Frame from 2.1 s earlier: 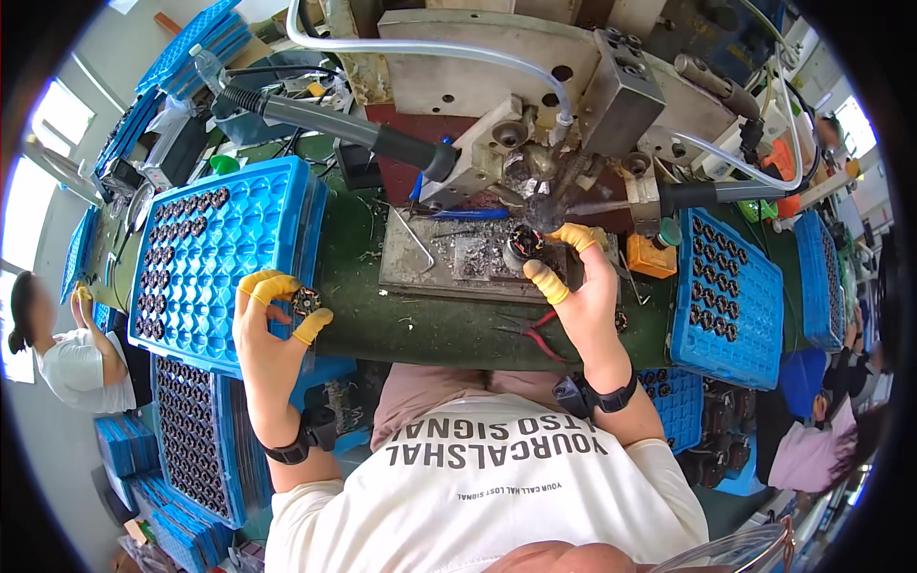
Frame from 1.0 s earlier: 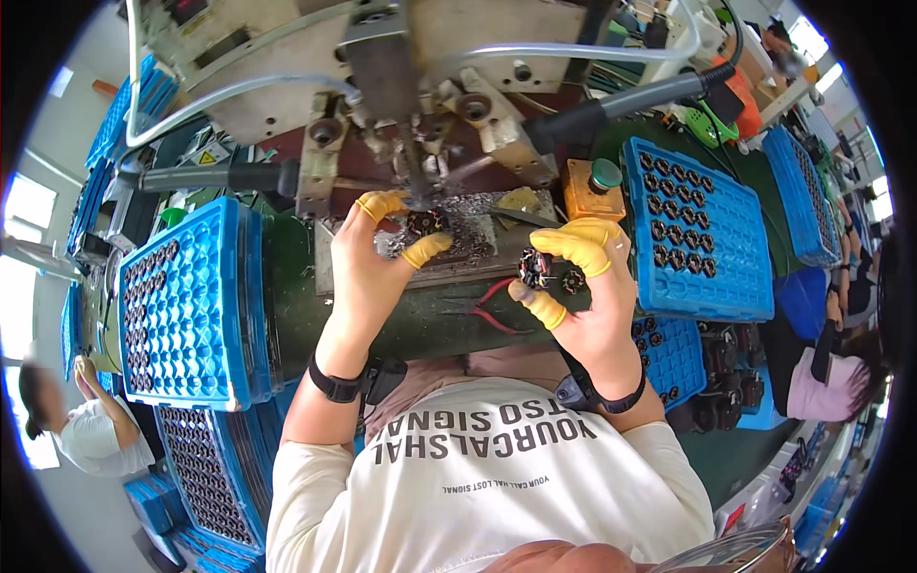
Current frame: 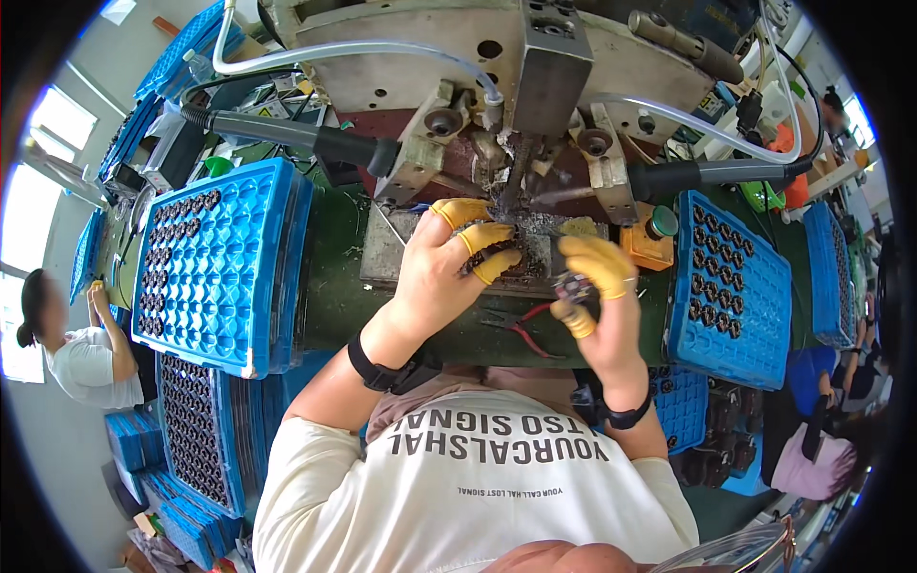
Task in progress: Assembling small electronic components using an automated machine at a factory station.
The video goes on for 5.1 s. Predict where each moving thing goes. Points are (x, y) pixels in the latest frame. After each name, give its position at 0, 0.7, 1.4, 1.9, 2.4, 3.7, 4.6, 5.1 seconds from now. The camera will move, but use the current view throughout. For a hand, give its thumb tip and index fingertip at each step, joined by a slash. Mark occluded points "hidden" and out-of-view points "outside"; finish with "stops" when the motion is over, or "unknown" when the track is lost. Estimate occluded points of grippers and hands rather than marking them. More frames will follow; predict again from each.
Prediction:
small round black component: (573, 288) (568, 271) (648, 247) (738, 279) (755, 279) (749, 271) stops
small round black component: (494, 238) (504, 245) hidden hidden hidden (504, 230) (504, 230) (588, 268)
small round black component: hidden hidden hidden hidden hidden (287, 275) (285, 286) (485, 227)
left hand: (507, 254)/(505, 230) (509, 260)/(511, 232) (409, 311)/(397, 264) (162, 282)/(155, 279) (151, 264)/(145, 249) (305, 286)/(282, 259) (304, 299)/(280, 272) (497, 252)/(476, 202)
right hand: (547, 307)/(571, 260) (543, 288)/(566, 240) (644, 251)/(658, 231) (725, 282)/(744, 258) (751, 283)/(757, 272) (586, 307)/(587, 299) (505, 256)/(534, 213) (573, 298)/(589, 247)

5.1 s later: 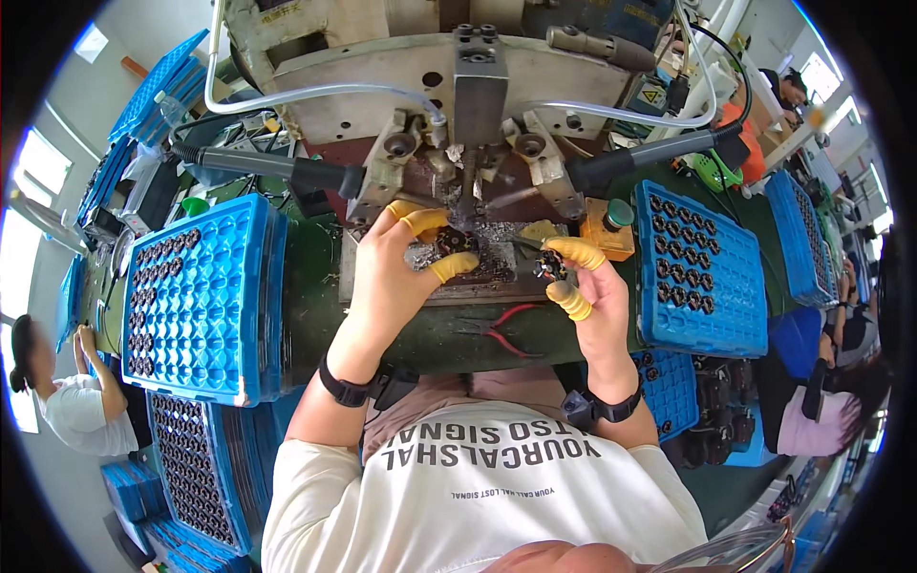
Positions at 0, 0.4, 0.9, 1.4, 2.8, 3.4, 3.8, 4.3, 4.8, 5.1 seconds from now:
small round black component: (552, 265) (571, 261) (614, 247) (641, 246) hidden (717, 266) stops
small round black component: (451, 241) (467, 247) (472, 244) (472, 244) (472, 244) (472, 244) (472, 244) (472, 244) (541, 262) (569, 268)
small round black component: hidden hidden hidden hidden (260, 296) (265, 307) (268, 310) (274, 317) (453, 241) (468, 244)
left hand: (466, 262)/(441, 218) (484, 267)/(456, 224) (432, 313)/(395, 232) (156, 341)/(144, 328) (276, 314)/(252, 278) (287, 318)/(264, 288) (285, 319)/(263, 296) (291, 326)/(268, 301) (470, 262)/(444, 218) (485, 261)/(459, 220)
right hand: (540, 294)/(550, 246) (565, 285)/(574, 245) (605, 251)/(620, 230) (639, 253)/(652, 228) (682, 291)/(685, 275) (581, 312)/(579, 305) (582, 304)/(580, 296) (484, 269)/(503, 229) (529, 288)/(542, 246) (557, 290)/(571, 252)

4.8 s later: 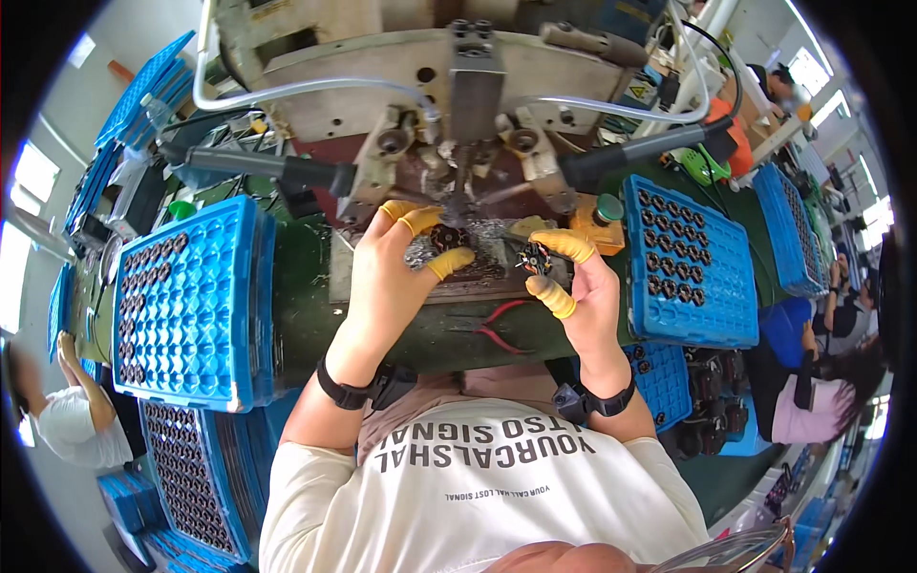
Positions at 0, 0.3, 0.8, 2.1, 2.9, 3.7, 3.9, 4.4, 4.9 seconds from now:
small round black component: (534, 258) (562, 263) (600, 236) (710, 285) stops
small round black component: (446, 238) (460, 240) (461, 242) (461, 242) (461, 242) (461, 242) (461, 242) (462, 239) (535, 268)
small round black component: hidden hidden hidden (127, 374) (229, 314) (235, 321) (238, 323) (239, 319) (454, 246)
left hand: (462, 259)/(436, 216) (477, 258)/(450, 217) (477, 272)/(436, 206) (133, 372)/(125, 363) (238, 325)/(217, 294) (249, 330)/(224, 303) (252, 330)/(224, 304) (258, 329)/(226, 302) (468, 262)/(444, 224)
right hand: (523, 283)/(535, 241) (550, 285)/(563, 247) (591, 245)/(611, 223) (709, 294)/(723, 278) (572, 297)/(571, 283) (510, 281)/(520, 253) (481, 278)/(498, 244) (459, 267)/(485, 222) (517, 296)/(532, 247)

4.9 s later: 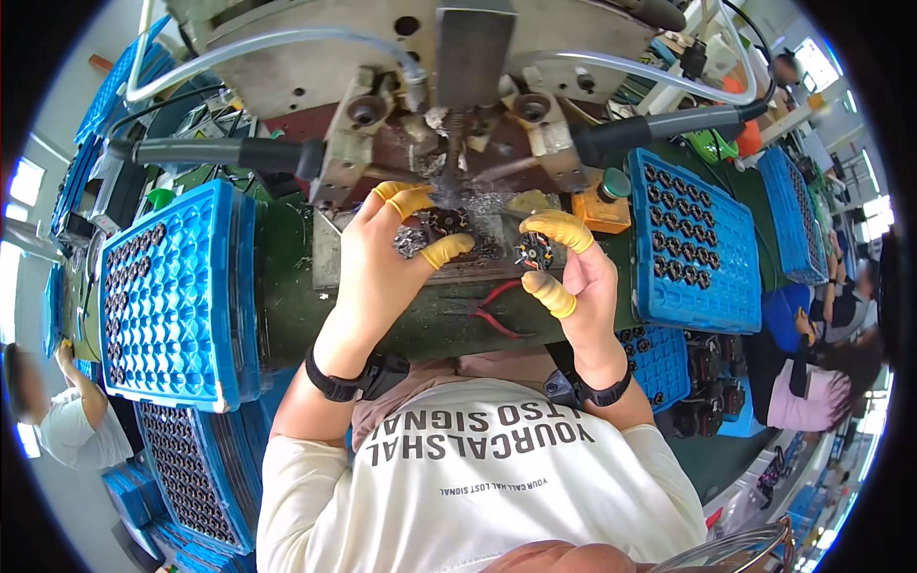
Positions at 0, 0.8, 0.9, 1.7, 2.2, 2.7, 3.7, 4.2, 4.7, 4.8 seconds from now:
small round black component: (534, 252) (617, 214) (612, 210) (681, 229) (714, 285) hidden (718, 284) stops
small round black component: (443, 223) (451, 226) (454, 222) hidden hidden hidden (444, 208) (444, 208) (453, 205) (455, 205)
small round black component: hidden hidden hidden hidden (122, 262) (168, 311) (220, 301) (221, 296) (229, 301) (230, 302)
left hand: (458, 242)/(430, 201) (473, 239)/(440, 200) (470, 241)/(436, 194) (134, 274)/(130, 267) (128, 263)/(123, 250) (180, 319)/(155, 287) (233, 314)/(207, 286) (235, 308)/(211, 283) (242, 314)/(217, 287) (243, 317)/(218, 289)
right hand: (513, 281)/(529, 226) (605, 220)/(630, 195) (600, 218)/(626, 195) (666, 233)/(686, 207) (710, 291)/(722, 276) (700, 278)/(711, 266) (588, 273)/(590, 260) (586, 273)/(588, 260) (453, 238)/(474, 195) (444, 233)/(464, 193)

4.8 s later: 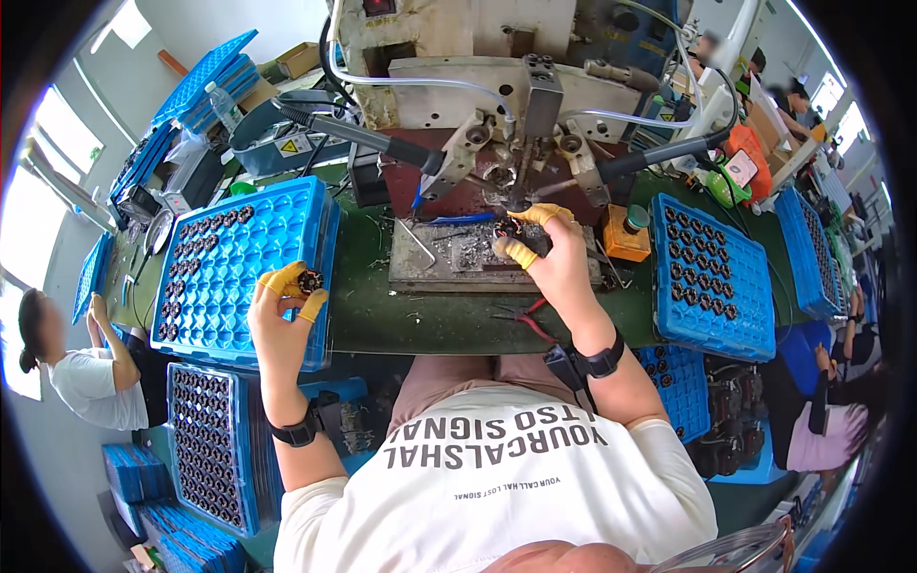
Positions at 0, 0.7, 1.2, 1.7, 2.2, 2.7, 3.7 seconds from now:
small round black component: (507, 229) (685, 299) (676, 397) (666, 400) hidden hidden hidden
small round black component: (309, 281) (304, 284) (284, 279) (288, 279) (296, 283) (275, 279) hidden
small round black component: (598, 280) (598, 280) (598, 280) (598, 280) (605, 282) (665, 392) hidden
left hand: (317, 296)/(301, 267) (308, 301)/(295, 271) (291, 291)/(279, 265) (290, 293)/(276, 265) (297, 295)/(285, 268) (279, 290)/(265, 262) (264, 313)/(240, 287)
right hand: (500, 245)/(517, 216) (679, 311)/(691, 283) (680, 405)/(681, 387) (663, 399)/(666, 384) (604, 290)/(619, 288) (666, 408)/(669, 386) (630, 386)/(623, 376)

